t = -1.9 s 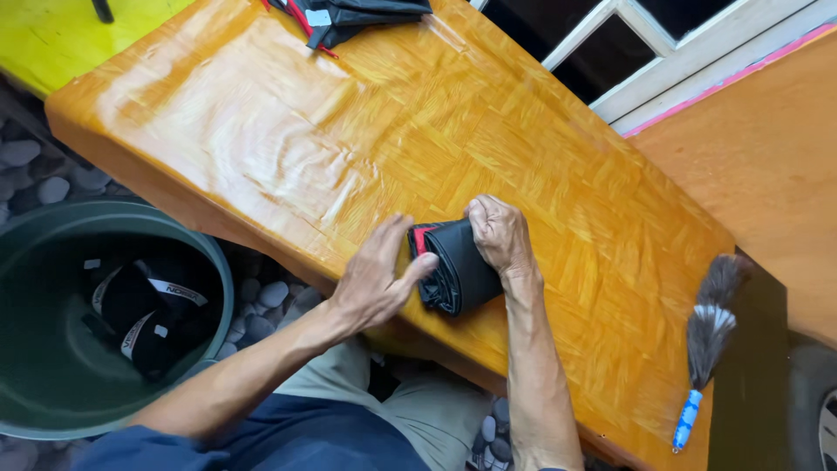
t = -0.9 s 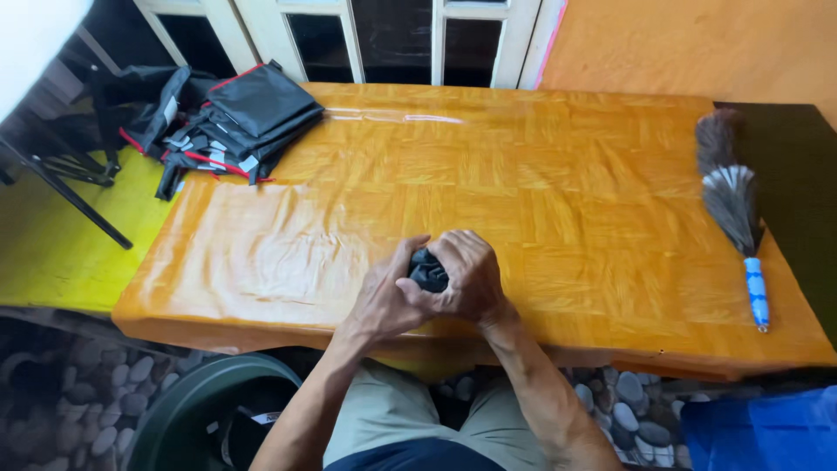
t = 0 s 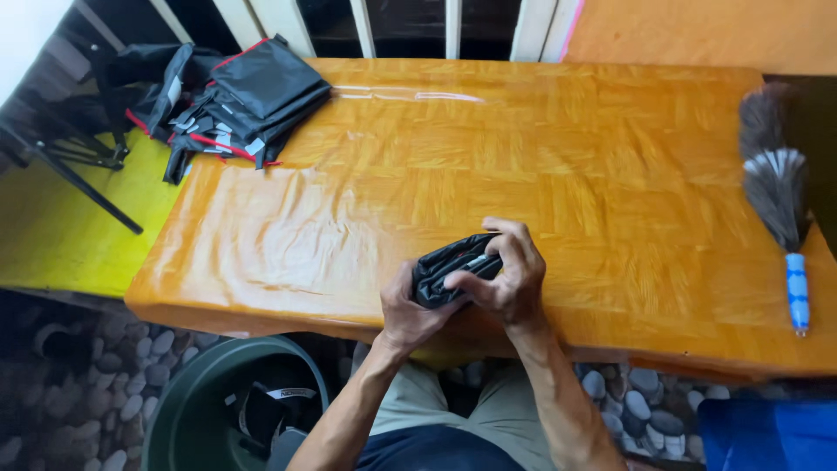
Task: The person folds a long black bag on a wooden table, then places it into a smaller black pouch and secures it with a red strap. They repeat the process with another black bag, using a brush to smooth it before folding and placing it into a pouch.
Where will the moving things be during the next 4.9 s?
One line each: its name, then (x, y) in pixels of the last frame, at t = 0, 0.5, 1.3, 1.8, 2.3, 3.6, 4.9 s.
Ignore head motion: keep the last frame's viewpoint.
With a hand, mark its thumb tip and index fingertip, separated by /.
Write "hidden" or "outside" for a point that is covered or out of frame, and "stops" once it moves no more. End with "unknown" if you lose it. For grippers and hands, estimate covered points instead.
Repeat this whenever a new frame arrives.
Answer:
folded black bag: (456, 271) (460, 267) (439, 257) (441, 250) (467, 267) (473, 272) (452, 254)
left hand: (468, 292)/(435, 266) (451, 280)/(431, 267) (442, 229)/(391, 187) (440, 213)/(439, 190) (451, 278)/(443, 236) (479, 286)/(423, 218) (434, 222)/(424, 249)
right hand: (445, 283)/(491, 258) (399, 292)/(418, 283) (415, 192)/(430, 191) (440, 224)/(448, 197) (462, 273)/(480, 243) (495, 251)/(523, 254) (425, 287)/(458, 244)

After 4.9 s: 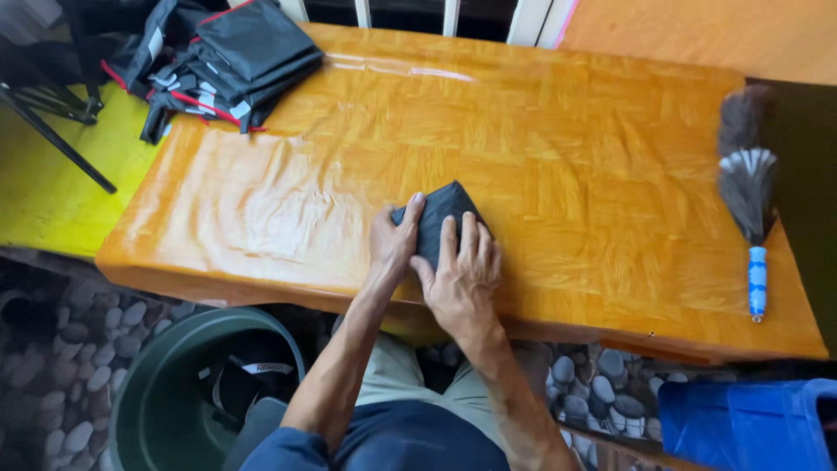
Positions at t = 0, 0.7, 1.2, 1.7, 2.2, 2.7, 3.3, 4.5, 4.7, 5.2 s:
folded black bag: (441, 229) (478, 246) (467, 256) (462, 269) (463, 266) (459, 268) (455, 268) (451, 258) (439, 257) (438, 285)
left hand: (424, 196)/(412, 224) (473, 268)/(453, 217) (459, 283)/(424, 210) (440, 248)/(441, 240) (485, 237)/(508, 226) (502, 229)/(507, 235) (492, 235)/(503, 234) (492, 248)/(481, 227) (473, 234)/(464, 213) (410, 286)/(415, 242)
right hand: (412, 259)/(447, 219) (474, 269)/(496, 227) (488, 281)/(500, 231) (482, 302)/(493, 238) (481, 301)/(501, 223) (468, 298)/(491, 218) (472, 296)/(492, 214) (441, 265)/(495, 205) (426, 250)/(460, 208) (419, 248)/(438, 236)

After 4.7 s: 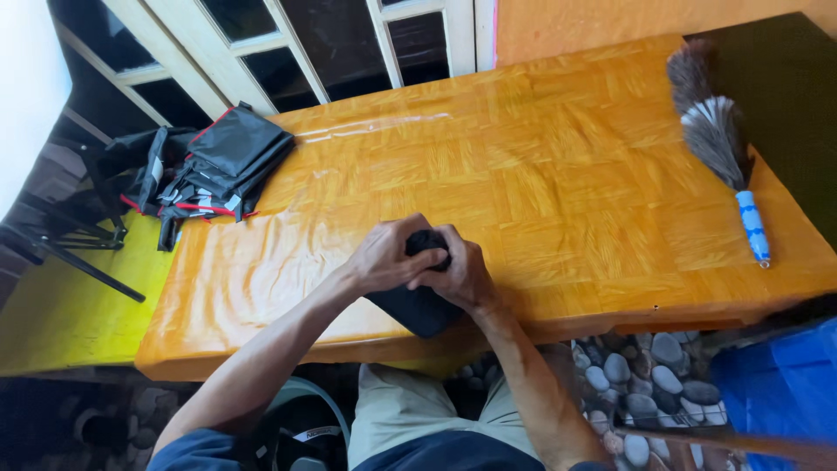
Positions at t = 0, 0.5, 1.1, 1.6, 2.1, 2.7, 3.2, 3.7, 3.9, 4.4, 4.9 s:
folded black bag: (418, 285) (425, 311) (406, 290) (402, 297) (410, 270) (424, 247) (425, 267) (432, 255) (424, 281) (434, 325) (454, 337)
black pouch with red zipper: (237, 141) (237, 141) (237, 141) (237, 141) (237, 141) (237, 141) (227, 146) (269, 150) (343, 176) (391, 219) (391, 219)
left hand: (441, 256)/(431, 239) (399, 319)/(398, 277) (419, 309)/(392, 283) (416, 314)/(385, 286) (382, 248)/(376, 214) (408, 215)/(435, 196) (426, 221)/(447, 209) (421, 217)/(444, 205) (424, 246)/(451, 233) (450, 296)/(467, 266) (479, 315)/(480, 296)
right hand: (404, 281)/(428, 235) (397, 281)/(416, 265) (403, 302)/(436, 247) (406, 297)/(430, 276) (411, 214)/(431, 225) (330, 155)/(334, 157) (268, 137)/(264, 136) (322, 140)/(322, 134) (404, 184)/(405, 176) (438, 292)/(436, 244) (467, 337)/(466, 279)

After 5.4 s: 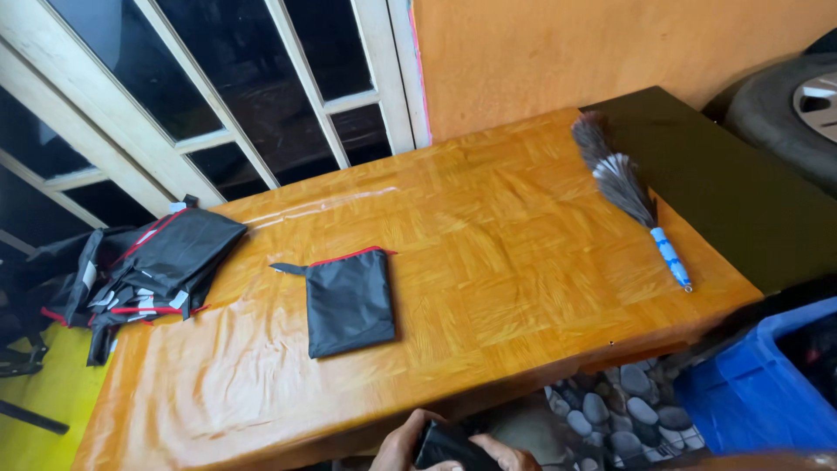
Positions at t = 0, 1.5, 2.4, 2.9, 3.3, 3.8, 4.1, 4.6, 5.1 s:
folded black bag: (451, 449) (504, 457) (453, 374) (441, 330) (424, 327) (427, 337) (426, 344) (426, 351) (432, 347)
black pouch with red zipper: (349, 302) (338, 335) (346, 359) (351, 275) (338, 279) (338, 284) (334, 289) (345, 281) (422, 257)
left hand: (462, 465)/(445, 425) (399, 322)/(390, 326) (398, 337)/(415, 324) (389, 321)/(412, 279) (375, 316)/(392, 283) (381, 309)/(393, 287) (387, 316)/(395, 294) (393, 328)/(412, 305) (410, 333)/(383, 283)
right hand: (479, 456)/(463, 446) (506, 430)/(506, 419) (421, 371)/(431, 339) (411, 338)/(417, 277) (402, 337)/(402, 282) (400, 322)/(415, 296) (401, 321)/(414, 300) (410, 314)/(420, 304) (429, 331)/(443, 289)

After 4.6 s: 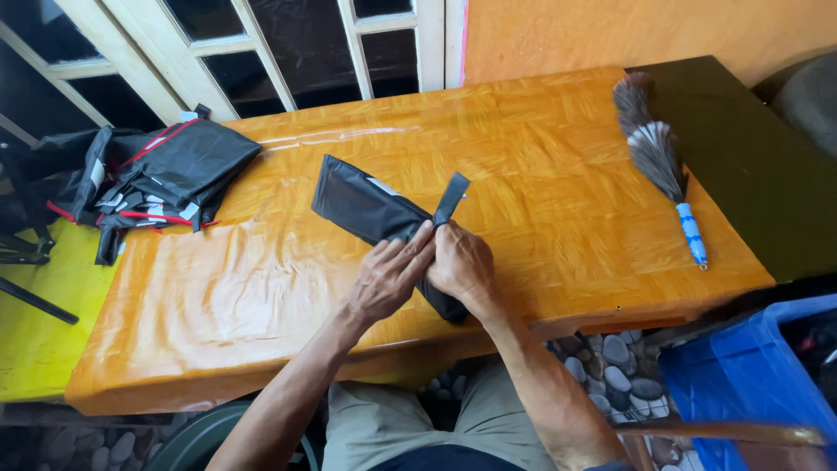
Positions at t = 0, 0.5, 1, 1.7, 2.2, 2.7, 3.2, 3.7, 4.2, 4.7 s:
folded black bag: (442, 290) (447, 288) (451, 316) hidden hidden hidden hidden hidden hidden hidden
black pouch with red zipper: (370, 209) (449, 197) (440, 243) (453, 277) (457, 255) (453, 258) (430, 232) stops
left hand: (418, 260)/(439, 240) (428, 271)/(407, 219) (436, 309)/(425, 270) (432, 357)/(419, 270) (436, 309)/(422, 273) (438, 309)/(421, 252) (414, 279)/(416, 253) (402, 271)/(402, 269) (401, 270)/(409, 254) (404, 270)/(406, 252)
right hand: (431, 252)/(441, 244) (446, 272)/(465, 233) (470, 302)/(490, 256) (468, 348)/(515, 260) (463, 304)/(484, 266) (456, 307)/(496, 249) (460, 275)/(451, 257) (468, 272)/(468, 269) (405, 223)/(426, 194) (408, 227)/(428, 195)

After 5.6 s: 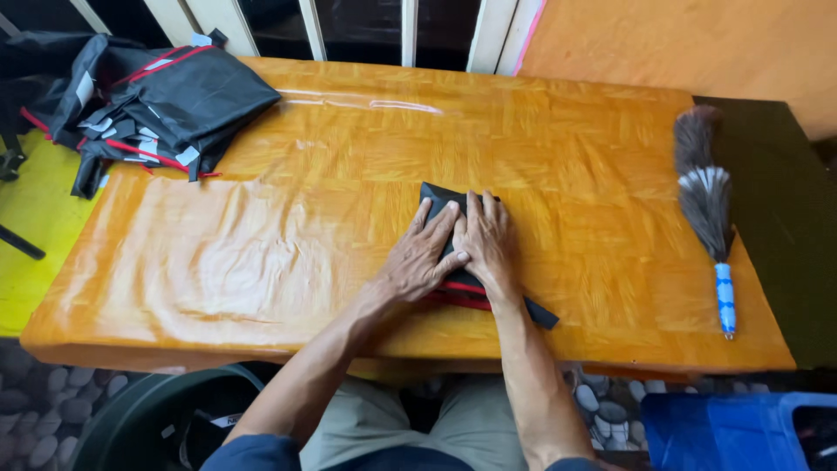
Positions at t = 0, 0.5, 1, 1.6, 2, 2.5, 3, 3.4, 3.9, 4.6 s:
black pouch with red zipper: (458, 242) (459, 252) (445, 282) (435, 281) (438, 288) (443, 287) (456, 276) (462, 284) (483, 294) (482, 316)
left hand: (472, 256)/(461, 209) (442, 247)/(424, 212) (486, 276)/(482, 241) (434, 275)/(427, 225) (444, 277)/(437, 232) (478, 291)/(437, 223) (446, 242)/(409, 219) (471, 284)/(462, 218) (480, 265)/(467, 244) (482, 281)/(487, 263)
right hand: (459, 217)/(469, 192) (475, 248)/(488, 213) (558, 263)/(526, 250) (405, 260)/(416, 220) (412, 273)/(425, 228) (495, 272)/(492, 254) (494, 294)/(514, 263) (489, 263)/(508, 222) (486, 250)/(489, 245) (481, 271)/(478, 242)

